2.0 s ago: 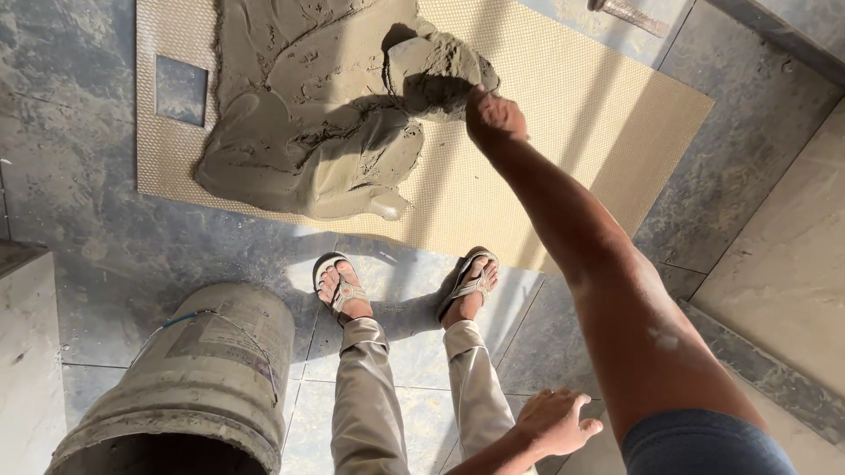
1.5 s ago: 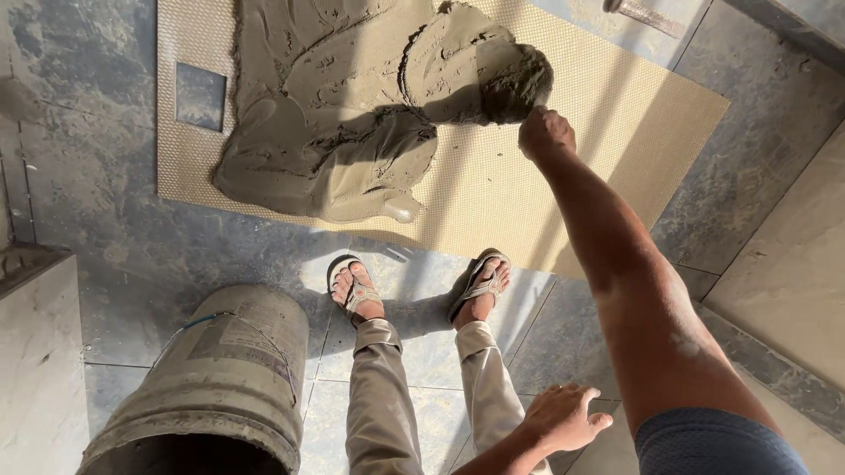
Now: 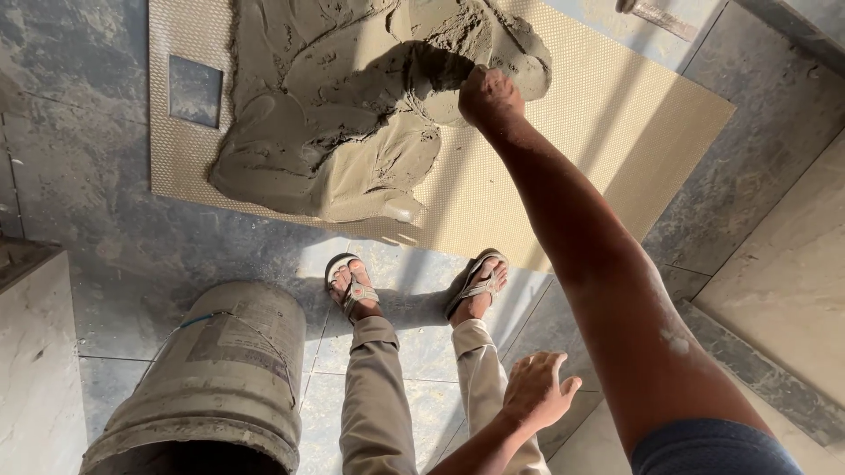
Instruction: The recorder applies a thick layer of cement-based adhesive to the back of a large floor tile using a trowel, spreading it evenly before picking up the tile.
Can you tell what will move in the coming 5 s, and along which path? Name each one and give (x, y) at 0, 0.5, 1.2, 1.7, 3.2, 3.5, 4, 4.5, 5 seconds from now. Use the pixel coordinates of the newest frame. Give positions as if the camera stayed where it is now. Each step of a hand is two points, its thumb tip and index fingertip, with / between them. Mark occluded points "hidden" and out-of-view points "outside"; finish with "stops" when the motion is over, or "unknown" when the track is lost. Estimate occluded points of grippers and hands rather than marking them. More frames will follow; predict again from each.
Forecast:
metal trowel with wooden handle: (456, 77) (432, 84) (428, 122) (485, 121) (450, 243) (433, 156) (446, 192) (409, 227) (361, 246)
left hand: (577, 379)/(559, 352) (581, 382)/(566, 360) (581, 384)/(572, 363) (591, 397)/(578, 371) (602, 447)/(594, 407) (594, 433)/(584, 402) (609, 427)/(595, 389) (610, 425)/(599, 384) (612, 425)/(607, 388)
right hand: (469, 79)/(480, 89) (447, 90)/(450, 108) (445, 127)/(448, 141) (489, 147)/(492, 161) (457, 273)/(465, 278) (453, 189)/(465, 205) (467, 204)/(495, 210) (427, 250)/(443, 259) (386, 264)/(402, 281)

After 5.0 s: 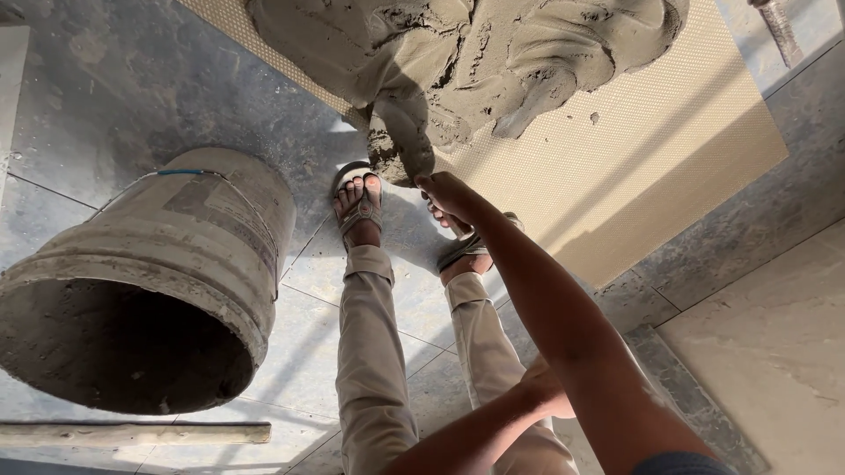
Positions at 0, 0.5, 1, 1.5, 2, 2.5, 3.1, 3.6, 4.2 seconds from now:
metal trowel with wooden handle: (403, 148) (482, 179) (447, 201) (102, 353) (184, 188) (195, 234) (211, 285) (199, 329) (572, 149)
left hand: (599, 398)/(600, 365) (590, 393)/(588, 363) (536, 375)/(522, 347) (569, 367)/(561, 324) (527, 338)/(516, 289) (523, 392)/(520, 317) (554, 414)/(530, 321) (616, 417)/(598, 364) (566, 437)/(556, 405)
right hand: (423, 177)/(433, 201) (498, 209)/(509, 213) (491, 246)/(507, 243) (157, 324)/(143, 316) (232, 190)/(220, 177) (234, 236)/(237, 234) (239, 312)/(250, 295) (244, 378)/(260, 359) (580, 197)/(583, 208)

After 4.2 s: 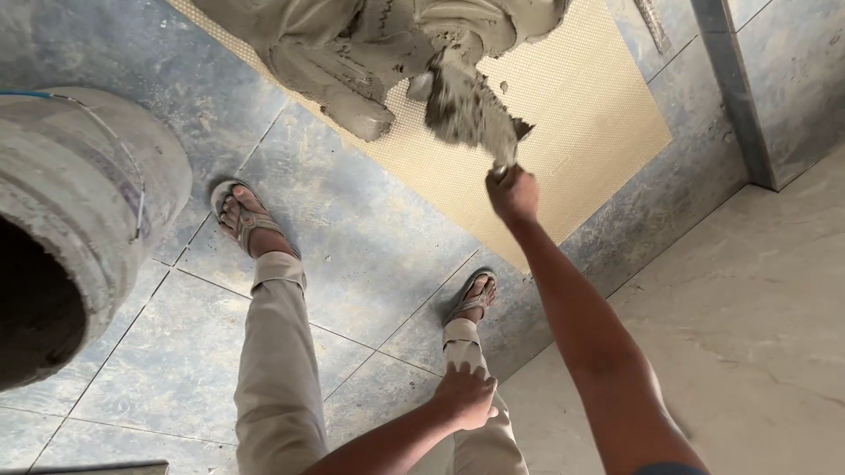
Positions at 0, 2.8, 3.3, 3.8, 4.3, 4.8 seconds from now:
metal trowel with wooden handle: (486, 121) (48, 274) (123, 309) (553, 132) (551, 165) (517, 149)
left hand: (496, 414)/(486, 384) (574, 324)/(586, 277) (550, 395)/(544, 355) (528, 421)/(517, 391) (529, 429)/(521, 401) (543, 425)/(538, 395)
right hand: (497, 169)/(501, 181) (89, 296)/(112, 270) (228, 340)/(222, 312) (544, 185)/(548, 188) (541, 195)/(527, 202) (510, 166)/(497, 179)

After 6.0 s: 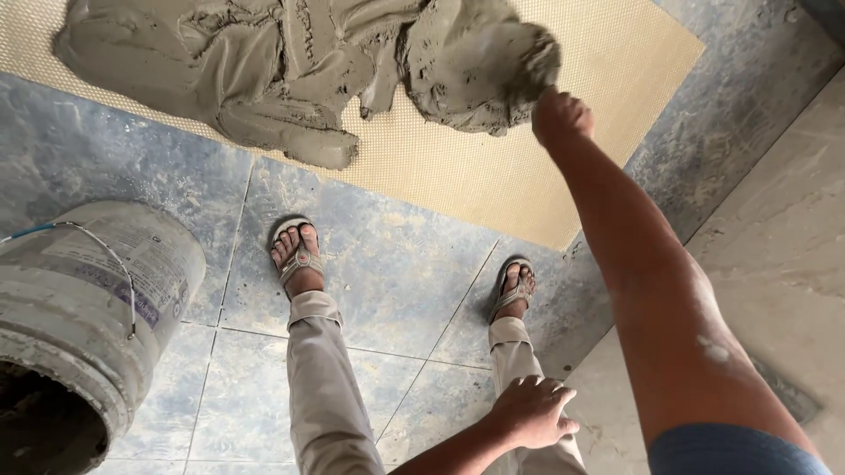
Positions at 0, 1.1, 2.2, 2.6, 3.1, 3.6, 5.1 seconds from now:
metal trowel with wooden handle: (526, 69) (446, 51) (540, 54) (584, 67) outside (583, 52) (454, 134)
left hand: (577, 429)/(569, 390) (577, 429)/(567, 393) (577, 410)/(568, 375) (578, 417)/(566, 382) (569, 413)/(564, 375) (580, 420)/(566, 387) (579, 432)/(570, 396)
right hand: (532, 115)/(543, 116) (464, 78)/(468, 82) (540, 99)/(541, 106) (569, 89)/(576, 107) (464, 12)/(451, 31) (555, 88)/(550, 103) (464, 170)/(454, 188)

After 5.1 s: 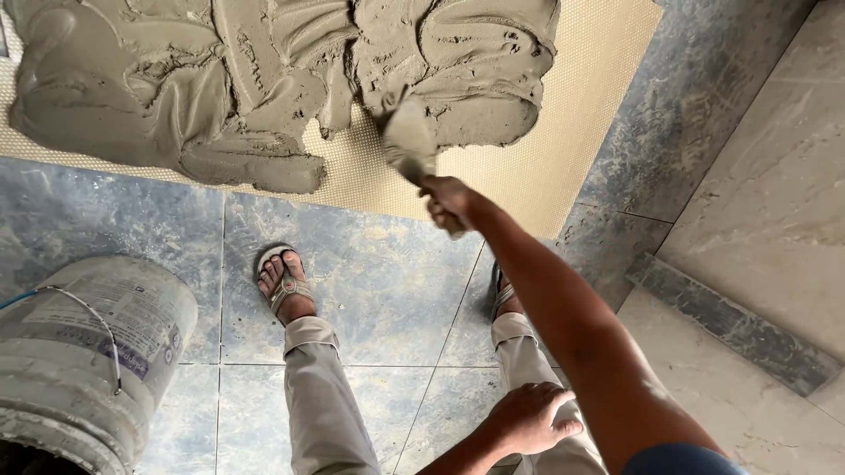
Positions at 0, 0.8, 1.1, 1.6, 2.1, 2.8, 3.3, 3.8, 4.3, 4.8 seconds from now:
metal trowel with wooden handle: (412, 145) (429, 158) (413, 60) (425, 135) (414, 173) (405, 186) (405, 196) (420, 227) (245, 293) outside
left hand: (579, 430)/(569, 392) (588, 435)/(578, 396) (588, 428)/(577, 391) (586, 425)/(576, 384) (589, 438)/(581, 403) (589, 444)/(586, 404) (587, 452)/(578, 420) outside (586, 460)/(574, 409) (645, 299)/(646, 261)
right hand: (427, 180)/(422, 199) (450, 187)/(465, 203) (450, 112)/(451, 109) (442, 163)/(455, 181) (423, 206)/(431, 224) (417, 216)/(433, 233) (418, 229)/(435, 234) (434, 263)/(444, 263) (306, 325)/(313, 310) outside

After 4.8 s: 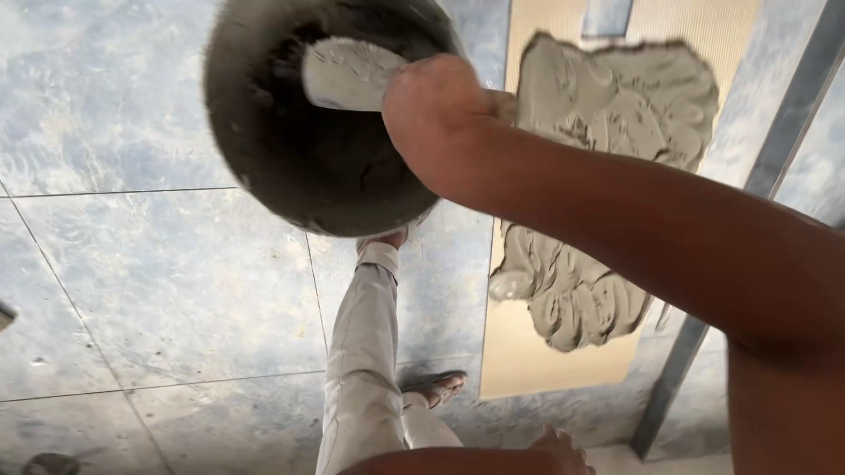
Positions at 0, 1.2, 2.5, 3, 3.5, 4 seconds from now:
metal trowel with wooden handle: (363, 77) (352, 154) (543, 373) (565, 353) (548, 358) (519, 350)
left hand: outside/(588, 472) (646, 454)/(657, 405) outside outside outside outside
right hand: (439, 128)/(437, 111) (401, 173)/(408, 174) (533, 393)/(536, 397) (548, 357)/(545, 356) (531, 369)/(525, 374) (505, 370)/(500, 374)

